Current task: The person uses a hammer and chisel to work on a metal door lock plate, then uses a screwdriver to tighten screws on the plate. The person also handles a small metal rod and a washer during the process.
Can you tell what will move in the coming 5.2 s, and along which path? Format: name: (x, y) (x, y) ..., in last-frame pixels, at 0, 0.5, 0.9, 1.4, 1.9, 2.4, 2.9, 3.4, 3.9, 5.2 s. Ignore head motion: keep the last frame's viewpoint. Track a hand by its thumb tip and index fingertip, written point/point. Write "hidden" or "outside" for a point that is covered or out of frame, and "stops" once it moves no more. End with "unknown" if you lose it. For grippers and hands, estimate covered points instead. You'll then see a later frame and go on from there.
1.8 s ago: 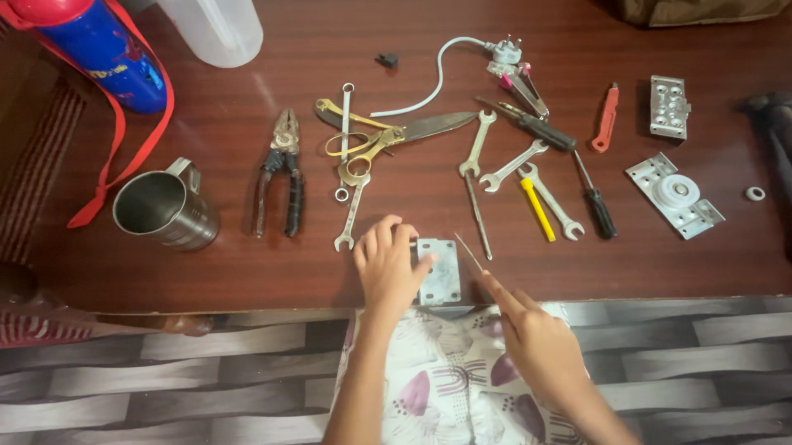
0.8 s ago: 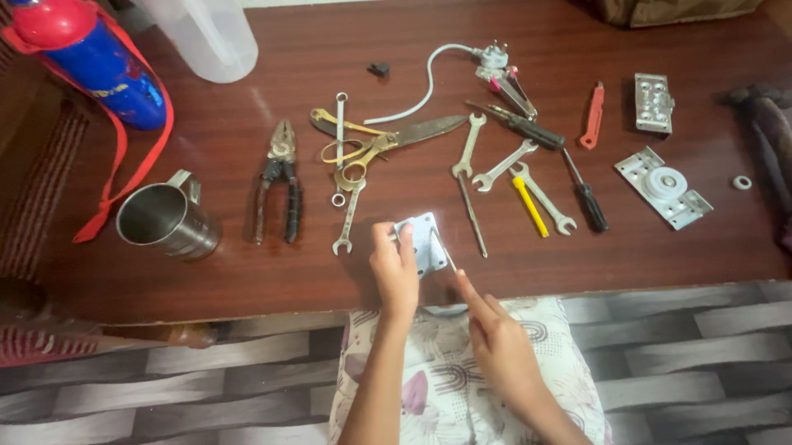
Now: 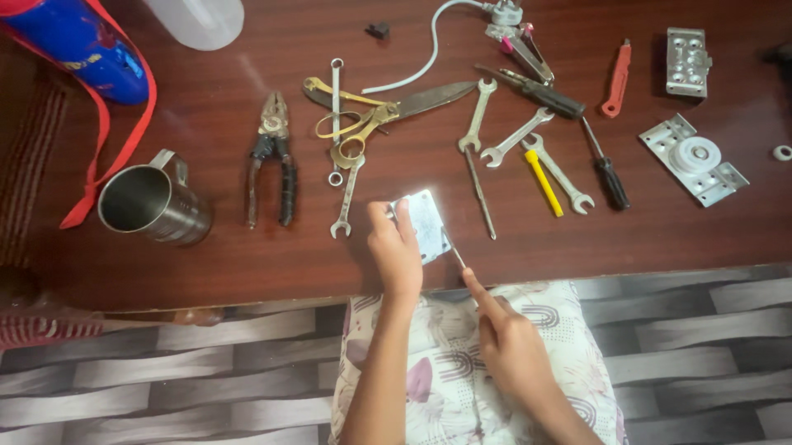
small metal lock plate with holes and pins: (423, 227) (425, 226) (434, 230) (434, 227) (435, 227) (462, 247) (442, 231) (445, 233) (458, 246) (452, 246)
long screwdriver with translucent yellow handle: (464, 267) (460, 260) (460, 252) (465, 262) (461, 249) (500, 291) (446, 328) (473, 307) (483, 258) (478, 238)
left hand: (404, 203)/(398, 213) (408, 204)/(400, 207) (417, 202)/(411, 203) (416, 200)/(407, 206) (418, 201)/(407, 201) (458, 227)/(443, 219) (430, 208)/(419, 205) (430, 208)/(420, 204) (454, 223)/(442, 215) (427, 209)/(423, 197)
right hand: (485, 321)/(471, 268) (487, 311)/(468, 262) (477, 301)/(467, 254) (483, 315)/(473, 264) (479, 302)/(470, 251) (494, 256)/(476, 258) (451, 354)/(419, 324) (483, 320)/(452, 301) (497, 264)/(476, 254) (488, 276)/(477, 233)

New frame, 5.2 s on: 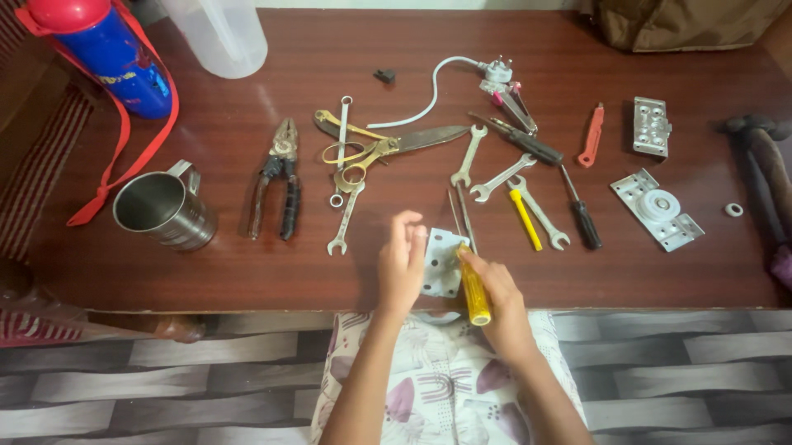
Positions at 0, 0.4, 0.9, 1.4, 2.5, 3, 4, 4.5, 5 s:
long screwdriver with translucent yellow handle: (465, 257) (467, 257) (468, 254) (471, 278) (496, 252) (501, 259) (651, 313) (470, 311) (467, 335)
left hand: (420, 228)/(418, 218) (447, 237)/(430, 234) (436, 230)/(428, 224) (448, 237)/(429, 235) (448, 237)/(433, 232) (443, 228)/(427, 230) (428, 225)/(417, 230) (417, 226)/(408, 222) (442, 263)/(448, 275)
right hand: (473, 293)/(464, 251) (450, 303)/(468, 261) (456, 301)/(490, 259) (457, 321)/(472, 289) (483, 243)/(472, 235) (493, 250)/(484, 252) (628, 332)/(633, 311) (472, 310)/(468, 286) (467, 331)/(459, 341)

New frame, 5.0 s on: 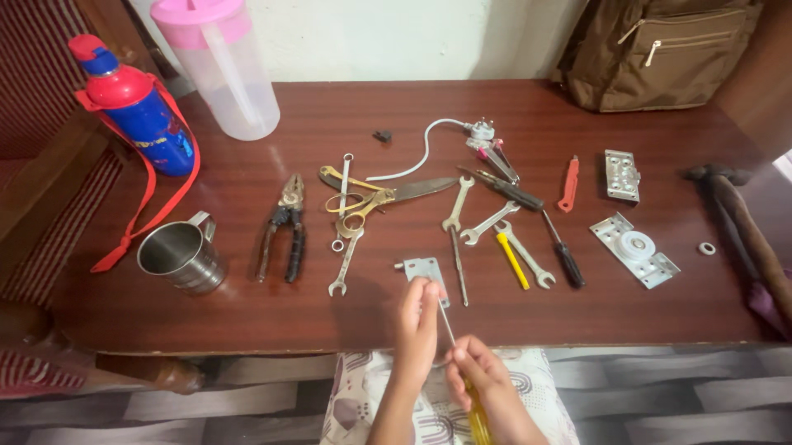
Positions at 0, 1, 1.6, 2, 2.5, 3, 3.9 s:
small metal lock plate with holes and pins: (424, 277) (424, 277) (405, 270) (375, 263) (403, 271) (415, 271) (418, 273)
long screwdriver with translucent yellow handle: (458, 356) (465, 371) (455, 365) (432, 370) (438, 364) (435, 343) (441, 336)
left hand: (432, 287)/(438, 298) (399, 276)/(392, 280) (410, 295)/(400, 286) (353, 275)/(367, 276) (359, 278)/(379, 301) (391, 275)/(394, 270) (401, 286)/(397, 283)
right hand: (457, 352)/(451, 362) (465, 380)/(451, 369) (466, 416)/(440, 360) (453, 422)/(430, 364) (447, 407)/(435, 351) (440, 375)/(431, 330) (440, 362)/(448, 328)

